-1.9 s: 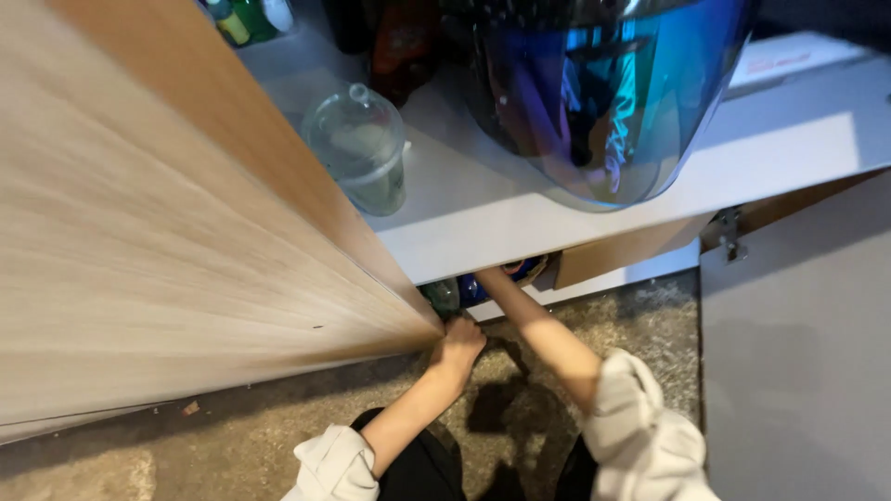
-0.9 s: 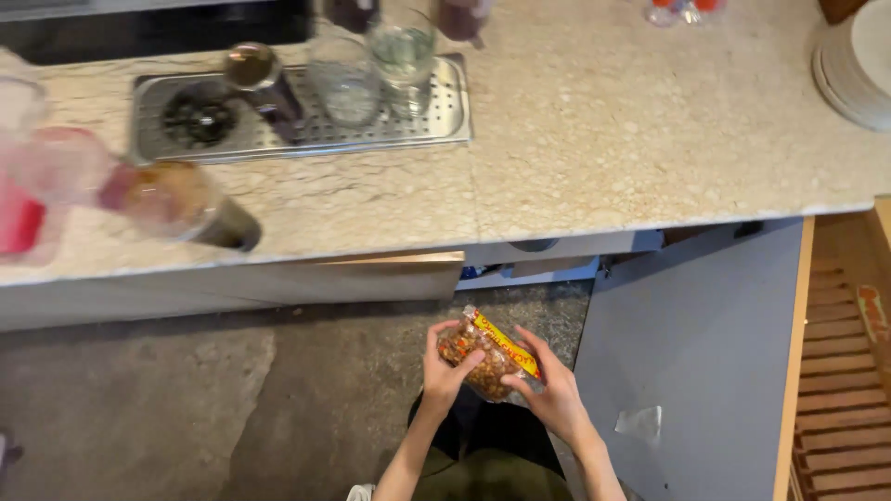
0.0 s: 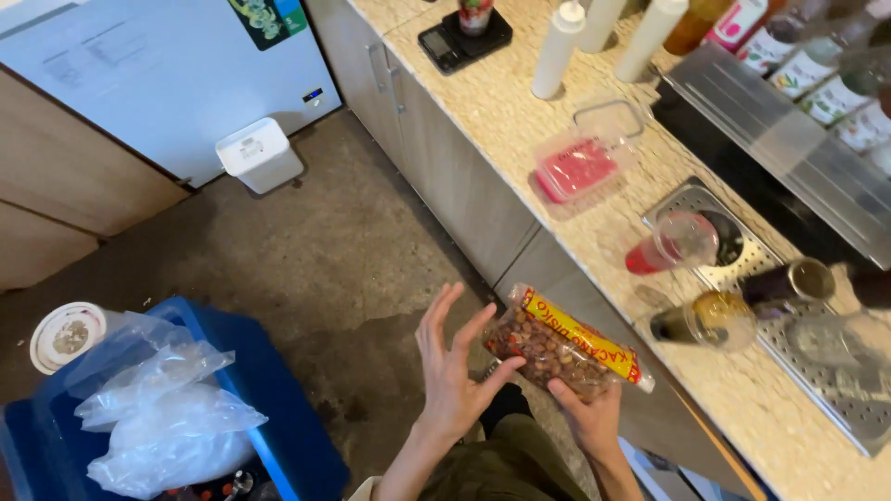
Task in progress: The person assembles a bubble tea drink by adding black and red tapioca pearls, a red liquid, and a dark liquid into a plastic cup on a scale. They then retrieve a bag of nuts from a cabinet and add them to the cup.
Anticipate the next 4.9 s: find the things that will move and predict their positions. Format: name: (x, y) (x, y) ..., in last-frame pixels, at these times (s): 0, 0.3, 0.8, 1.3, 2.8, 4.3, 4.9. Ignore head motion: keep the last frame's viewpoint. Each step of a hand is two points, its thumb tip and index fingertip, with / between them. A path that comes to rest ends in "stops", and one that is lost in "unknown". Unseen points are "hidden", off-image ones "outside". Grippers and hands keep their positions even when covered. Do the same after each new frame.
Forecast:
clear bag of nuts with yellow and red label: (560, 348) (538, 205) (490, 57) outside (495, 50) (482, 62) (470, 55)
left hand: (521, 356)/(492, 307) (496, 192)/(503, 186) (457, 8)/(458, 5) outside outside (498, 35)/(516, 22) (482, 33)/(491, 26)
right hand: (553, 379)/(580, 343) (526, 247)/(546, 218) (485, 115)/(516, 79) (445, 27)/outside (475, 99)/(515, 94) (472, 90)/(491, 83) (467, 69)/(480, 69)

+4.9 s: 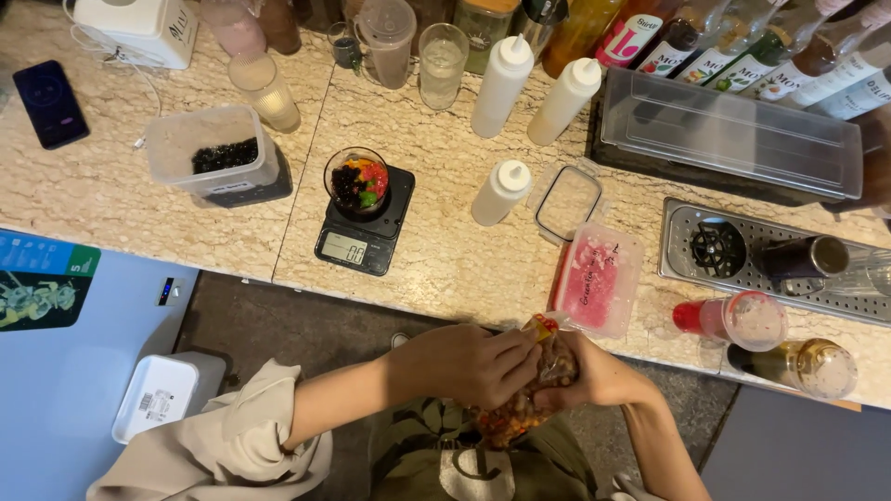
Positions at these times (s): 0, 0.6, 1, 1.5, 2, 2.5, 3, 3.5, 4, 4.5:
clear bag of nuts with yellow and red label: (526, 388) (516, 388) (518, 397) (528, 379) (530, 374) (533, 353) (558, 347) (553, 343) (557, 350) (553, 380)
left hand: (526, 364)/(532, 351) (531, 355)/(529, 350) (551, 368)/(549, 361) (564, 341)/(564, 339) (578, 345)/(591, 330) (544, 282)/(547, 295) (559, 335)/(575, 307) (530, 303)/(556, 293) (505, 362)/(517, 362) (496, 423)/(511, 424)
right hand: (530, 400)/(518, 360) (521, 408)/(518, 365) (529, 422)/(531, 381) (530, 401)/(534, 368) (542, 387)/(531, 353) (538, 387)/(534, 321) (553, 373)/(593, 379) (561, 367)/(559, 315) (567, 376)/(553, 330) (588, 407)/(536, 353)

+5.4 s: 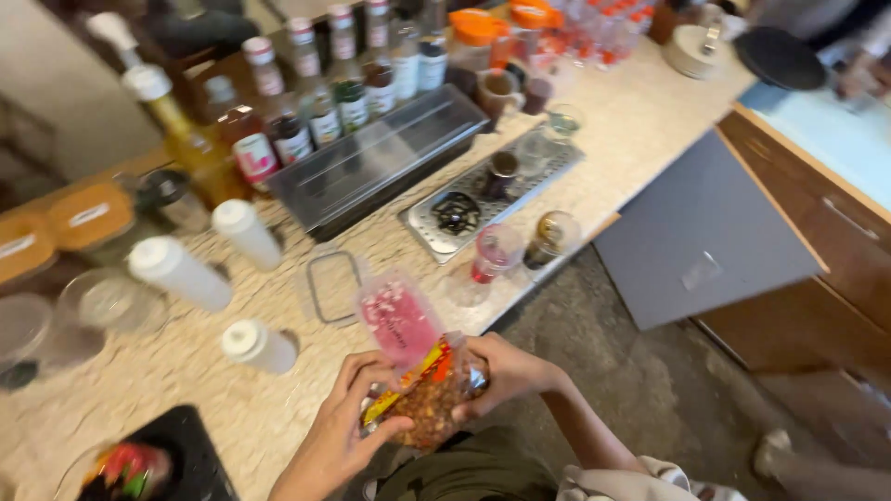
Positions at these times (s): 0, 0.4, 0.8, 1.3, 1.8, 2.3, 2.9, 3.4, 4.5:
clear bag of nuts with yellow and red label: (429, 395) (473, 397) (471, 398) (448, 402) (433, 427) outside outside outside outside
left hand: (408, 416)/(402, 391) (424, 368)/(416, 380) (459, 426)/(439, 359) (401, 371)/(399, 339) (402, 418)/(397, 384) outside/(399, 481) outside outside (208, 492)/outside
right hand: (460, 414)/(451, 373) (512, 432)/(490, 373) (502, 431)/(488, 383) (481, 437)/(455, 382) (471, 480)/(454, 413) outside outside outside/(328, 479) (293, 457)/(281, 459)

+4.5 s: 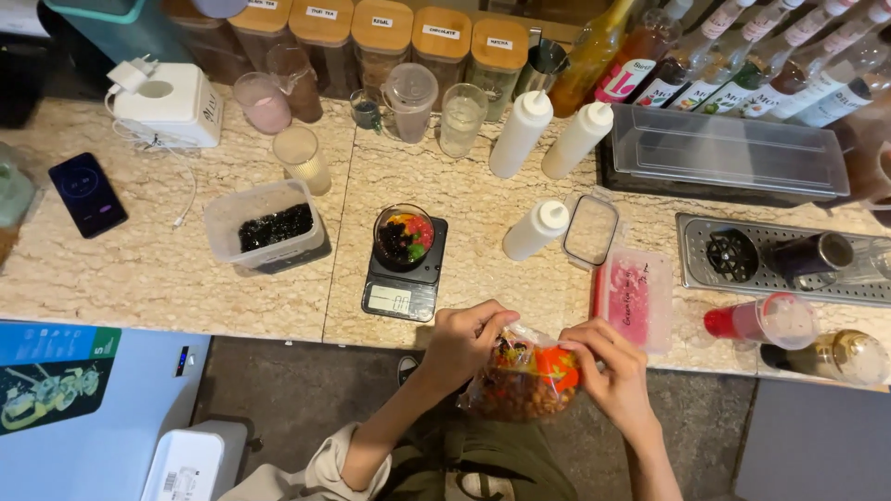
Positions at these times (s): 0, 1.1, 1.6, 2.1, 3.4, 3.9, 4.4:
clear bag of nuts with yellow and red label: (522, 376) (552, 303) (532, 301) (528, 307) (529, 323) (537, 320) (530, 323)
left hand: (511, 317)/(507, 330) (537, 303)/(527, 312) (534, 326)/(523, 319) (512, 319)/(526, 303) (530, 307)/(517, 313) (540, 322)/(537, 315) (513, 335)/(514, 323)
right hand: (569, 345)/(559, 339) (551, 309)/(590, 297) (516, 325)/(529, 322) (516, 326)/(522, 321) (524, 340)/(527, 338) (539, 325)/(546, 309) (541, 318)/(545, 317)

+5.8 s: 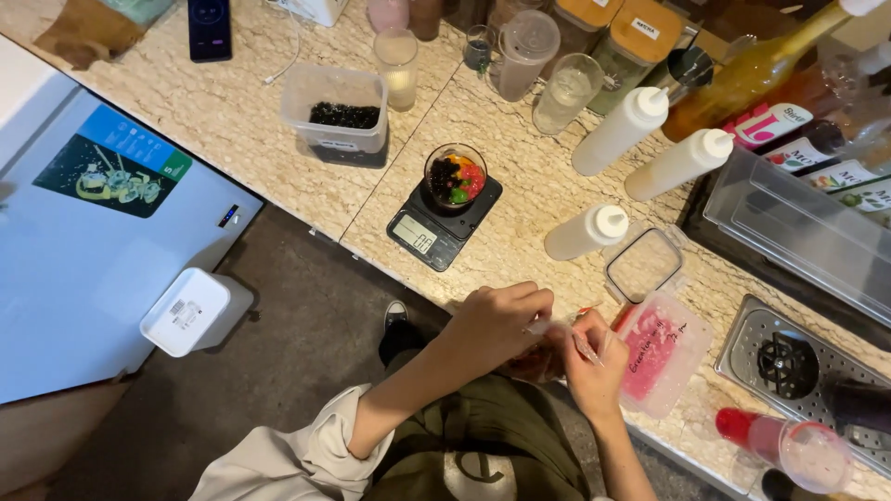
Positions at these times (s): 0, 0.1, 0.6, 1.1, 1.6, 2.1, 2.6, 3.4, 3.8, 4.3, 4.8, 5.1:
clear bag of nuts with yellow and red label: (540, 355) (543, 350) (491, 267) (470, 223) (490, 222) (480, 208) (481, 201) (484, 211) (487, 209) (483, 204) stops
left hand: (560, 323)/(536, 320) (551, 338)/(546, 316) (421, 250)/(458, 186) (445, 251)/(458, 216) (449, 246)/(460, 215) (431, 235)/(460, 203) (421, 225)/(447, 197) (436, 242)/(459, 205) (441, 239)/(474, 218) (433, 232)/(454, 210) (434, 236)/(449, 199) (431, 231)/(452, 195)
right hand: (559, 325)/(574, 348) (569, 319)/(585, 351) (562, 257)/(559, 302) (488, 143)/(505, 189) (491, 143)/(507, 182) (475, 136)/(493, 172) (482, 127)/(497, 158) (485, 139)/(506, 169) (483, 137)/(494, 184) (479, 128)/(499, 156) (481, 128)/(506, 158) (492, 131)/(514, 160)

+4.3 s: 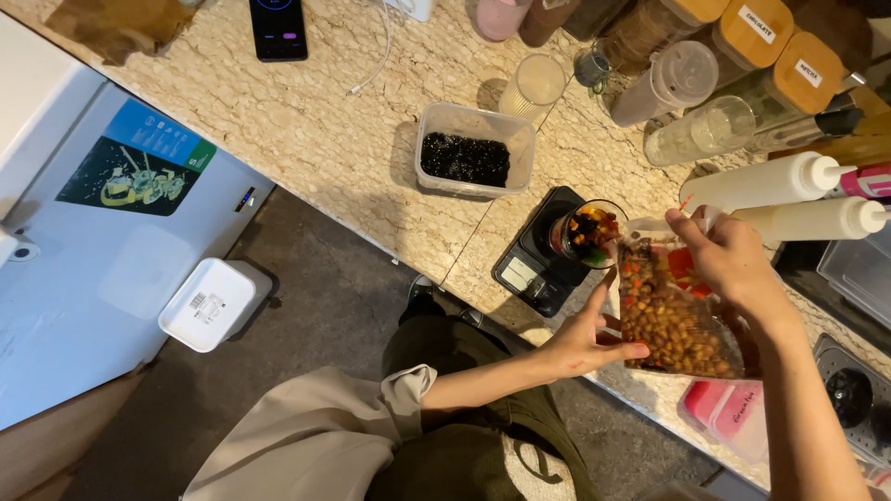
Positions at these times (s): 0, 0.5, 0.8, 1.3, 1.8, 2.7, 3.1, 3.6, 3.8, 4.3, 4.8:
clear bag of nuts with yellow and red label: (677, 305) (685, 308) (686, 306) (683, 309) (684, 312) (683, 308) (677, 307) (653, 317) (655, 333) (718, 399) (756, 415)
left hand: (644, 350)/(605, 281) (649, 358)/(609, 275) (647, 354)/(613, 272) (648, 357)/(613, 278) (648, 356)/(623, 279) (646, 354)/(615, 281) (644, 351)/(626, 285) (611, 348)/(603, 294) (604, 354)/(614, 301) (678, 381)/(715, 355) (703, 415)/(729, 375)
right hand: (668, 212)/(697, 252) (676, 214)/(711, 259) (683, 216)/(716, 258) (677, 221)/(683, 263) (680, 220)/(702, 261) (680, 220)/(696, 257) (676, 222)/(695, 266) (736, 289)/(731, 316) (756, 340)/(728, 341) (790, 447)/(752, 441) (790, 440)/(834, 471)

